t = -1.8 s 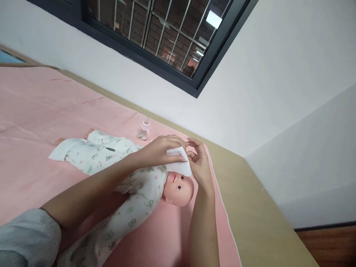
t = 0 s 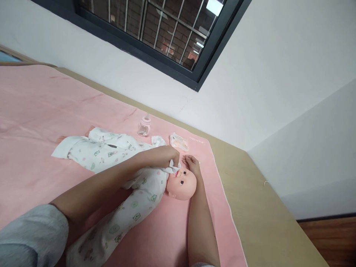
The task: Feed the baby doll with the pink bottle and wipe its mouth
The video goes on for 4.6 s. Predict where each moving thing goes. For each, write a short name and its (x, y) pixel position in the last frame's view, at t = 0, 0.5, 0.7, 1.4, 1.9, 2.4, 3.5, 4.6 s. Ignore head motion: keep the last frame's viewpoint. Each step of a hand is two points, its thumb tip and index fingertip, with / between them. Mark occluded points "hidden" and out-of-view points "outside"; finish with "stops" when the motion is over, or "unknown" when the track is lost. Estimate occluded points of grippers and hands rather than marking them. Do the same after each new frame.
left hand: (165, 163)/(174, 169) (168, 168)/(167, 173) (167, 169)/(169, 175) (168, 162)/(178, 169) (167, 164)/(178, 174) (165, 166)/(176, 176) (164, 160)/(176, 167) (165, 167)/(176, 176)

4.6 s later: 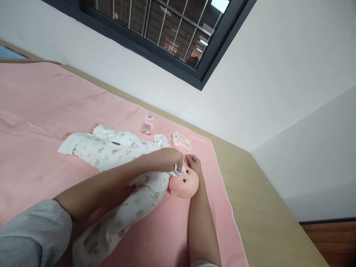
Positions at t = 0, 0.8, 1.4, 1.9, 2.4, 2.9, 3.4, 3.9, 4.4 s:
white tissue wipe: (178, 171) (182, 166) (181, 170) (182, 151) (181, 144) (183, 147) (190, 152) (184, 137) (183, 140)
left hand: (168, 165)/(178, 174) (172, 161)/(185, 170) (170, 165)/(181, 174) (170, 152)/(182, 158) (169, 142)/(176, 146) (159, 127)/(166, 129) (132, 110)/(138, 111) (126, 109)/(132, 109) (129, 110)/(134, 112)
right hand: (187, 155)/(187, 155) (187, 156)/(187, 155) (187, 155)/(187, 156) (190, 154)/(189, 153) (179, 151)/(180, 143) (190, 145)/(191, 146) (194, 148)/(192, 145) (187, 138)/(189, 132) (194, 143)/(196, 139)

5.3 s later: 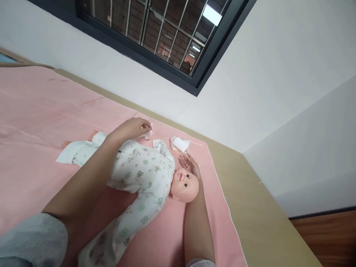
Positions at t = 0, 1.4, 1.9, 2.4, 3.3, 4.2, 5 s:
pink baby bottle: (148, 133) (148, 133) (147, 130) (158, 126) (174, 146) (206, 149) (207, 166)
clear bottle cap: hidden (197, 161) (196, 162) (204, 164) (187, 142) (224, 144) (214, 161)
left hand: (149, 130)/(151, 131) (145, 131)/(143, 121) (152, 132)/(149, 126) (163, 130)/(159, 113) (169, 156)/(180, 128) (181, 159)/(185, 137) (172, 255)/(178, 254)
right hand: (189, 156)/(186, 153) (199, 159)/(197, 156) (194, 166)/(200, 158) (198, 161)/(206, 158) (175, 158)/(188, 132) (200, 152)/(229, 138) (205, 164)/(216, 156)

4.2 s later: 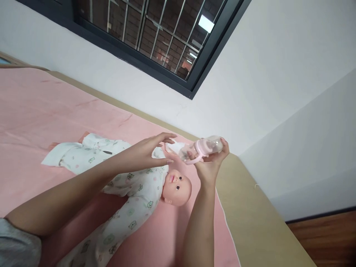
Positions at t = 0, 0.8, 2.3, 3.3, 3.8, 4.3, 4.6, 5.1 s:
pink baby bottle: (197, 150) (201, 167) (201, 166) hidden hidden (200, 166) stops
clear bottle cap: (215, 145) (208, 162) (207, 162) hidden hidden (208, 161) stops
left hand: (171, 159)/(176, 137) (161, 261)/(168, 261) outside/(159, 256) outside/(158, 261) (148, 264)/(156, 262) outside/(156, 264) outside/(159, 260) outside/(158, 260)
right hand: (191, 152)/(220, 138) (199, 166)/(211, 158) (199, 166)/(209, 157) unknown

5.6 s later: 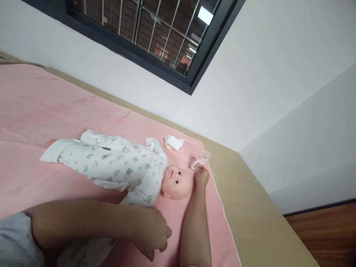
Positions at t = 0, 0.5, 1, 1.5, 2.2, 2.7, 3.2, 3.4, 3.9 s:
right hand: (201, 173)/(199, 166) (201, 172)/(198, 166) (201, 172)/(198, 167) (201, 172)/(197, 167) (200, 172)/(197, 167) (201, 171)/(198, 167) (200, 172)/(197, 167) (200, 172)/(198, 166) (209, 166)/(209, 160)

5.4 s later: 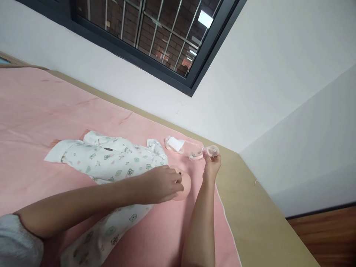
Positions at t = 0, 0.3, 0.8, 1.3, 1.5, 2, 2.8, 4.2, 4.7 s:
pink baby bottle: (202, 153) (195, 148) (172, 146) (167, 149) (166, 150) (165, 150) (162, 151) (145, 125) hidden
clear bottle cap: (214, 151) (209, 144) (184, 140) (178, 145) (178, 146) (178, 149) (177, 151) (197, 164) (196, 165)
left hand: (176, 191)/(178, 192) (170, 157)/(175, 156) (170, 157)/(174, 139) (161, 157)/(171, 147) (160, 157)/(171, 146) (158, 157)/(171, 145) (154, 156)/(172, 144) (151, 132)/(147, 121) unknown
right hand: (205, 150)/(211, 149) (200, 145)/(204, 142) (173, 146)/(181, 135) (173, 147)/(184, 133) (172, 148)/(178, 136) (173, 150)/(178, 138) (172, 153)/(176, 140) (197, 161)/(200, 159) (198, 161)/(199, 160)

